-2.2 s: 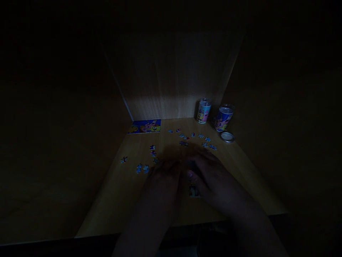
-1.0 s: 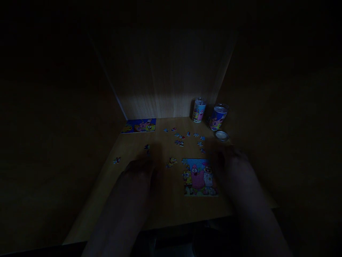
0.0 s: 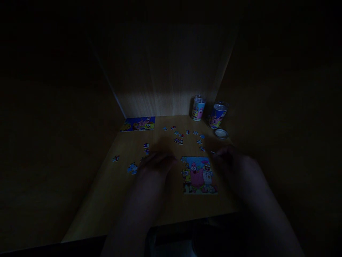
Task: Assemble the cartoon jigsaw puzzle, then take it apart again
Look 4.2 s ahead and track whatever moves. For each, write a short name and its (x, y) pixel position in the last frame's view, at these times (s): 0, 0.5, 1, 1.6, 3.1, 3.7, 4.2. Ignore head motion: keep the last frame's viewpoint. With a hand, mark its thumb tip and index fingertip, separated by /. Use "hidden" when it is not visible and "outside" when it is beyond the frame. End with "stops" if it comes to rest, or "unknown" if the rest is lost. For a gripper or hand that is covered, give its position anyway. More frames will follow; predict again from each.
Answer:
light blue puzzle piece: (213, 152) (185, 159) hidden hidden hidden hidden hidden
left hand: (158, 176)/(179, 164) (164, 174)/(186, 168) (168, 176)/(188, 169) (164, 174)/(184, 167) (181, 178)/(194, 176) (179, 172)/(187, 172) (170, 167)/(175, 167)
right hand: (217, 156)/(216, 157) (198, 163)/(188, 161) (200, 165)/(191, 169) (198, 165)/(188, 161) (195, 166)/(190, 167) stops

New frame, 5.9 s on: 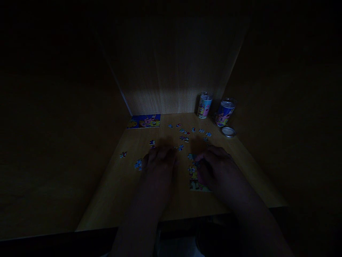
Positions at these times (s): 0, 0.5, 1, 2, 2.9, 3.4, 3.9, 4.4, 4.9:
yellow puzzle piece: (176, 153) (181, 166) (177, 166) (170, 164) (176, 163) (181, 167) (185, 172) (176, 166) (176, 166)
left hand: (173, 161)/(179, 153) (171, 166)/(187, 165) (179, 166)/(183, 164) (162, 165)/(171, 161) (169, 164)/(175, 163) (176, 169)/(185, 163) (179, 174)/(183, 176) (165, 183)/(174, 179) (216, 256)/(206, 254)

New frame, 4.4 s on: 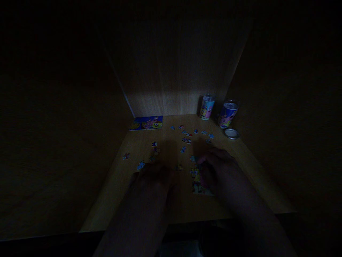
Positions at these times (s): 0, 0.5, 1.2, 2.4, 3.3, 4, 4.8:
yellow puzzle piece: (153, 158) (153, 158) hidden (185, 165) (180, 163) stops
blue and yellow puzzle piece: hidden (158, 167) (158, 167) (158, 167) (165, 157) (188, 164) hidden
left hand: (167, 185)/(177, 182) outside (153, 166)/(163, 154) (150, 159)/(151, 157) (160, 157)/(164, 158) (178, 165)/(190, 161) (184, 167)/(200, 163)
right hand: (204, 165)/(198, 165) (204, 166)/(199, 166) (204, 166)/(198, 167) (203, 171)/(190, 166) (203, 170)/(191, 160) (205, 168)/(192, 161) (201, 167)/(193, 166)

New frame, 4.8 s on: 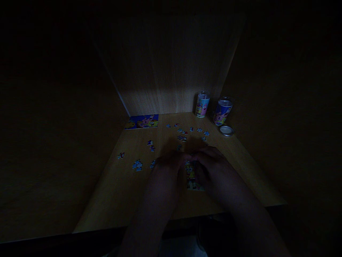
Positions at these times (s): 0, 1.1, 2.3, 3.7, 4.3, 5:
blue and yellow puzzle piece: hidden hidden (160, 156) (160, 156) (170, 155) (171, 156)
left hand: (179, 165)/(195, 160) (184, 166)/(197, 159) (152, 160)/(156, 156) (146, 159)/(152, 157) (149, 169)/(168, 157) (170, 165)/(180, 151)
right hand: (196, 165)/(188, 163) (197, 165)/(189, 163) (197, 165)/(188, 162) (195, 165)/(187, 163) (196, 164)/(188, 161) (204, 158)/(195, 156)

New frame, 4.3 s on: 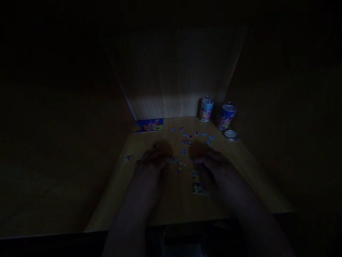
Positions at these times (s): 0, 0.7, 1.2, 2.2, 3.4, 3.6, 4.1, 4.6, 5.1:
blue and purple puzzle piece: hidden hidden hidden hidden (172, 164) (171, 164) (172, 163) (172, 163) (184, 165)
left hand: (155, 172)/(173, 160) (175, 168)/(185, 155) (148, 163)/(156, 147) (164, 167)/(173, 159) (167, 165)/(172, 163) (163, 163)/(170, 162) (166, 166)/(172, 161) (167, 167)/(171, 165) (178, 167)/(184, 167)
right hand: (201, 167)/(193, 165) (209, 162)/(200, 160) (207, 164)/(198, 161) (205, 164)/(197, 162) stops

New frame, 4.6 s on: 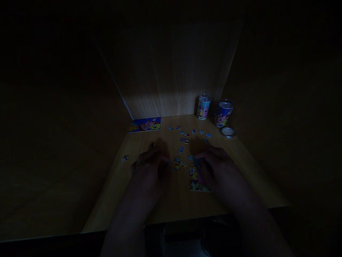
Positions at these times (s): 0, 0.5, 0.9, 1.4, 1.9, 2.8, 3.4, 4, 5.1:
blue and purple puzzle piece: (169, 162) (182, 163) (190, 161) stops
left hand: (165, 166)/(169, 163) (176, 166)/(182, 165) (182, 164)/(190, 164) (184, 165)/(192, 163) (182, 164)/(191, 165) (181, 168)/(190, 170) (185, 168)/(193, 167) (184, 166)/(193, 166) (175, 170)/(192, 165)
right hand: (202, 163)/(195, 159) (202, 164)/(195, 160) (200, 163)/(194, 162) (200, 163)/(194, 163) (201, 164)/(194, 163) (202, 165)/(196, 167) stops

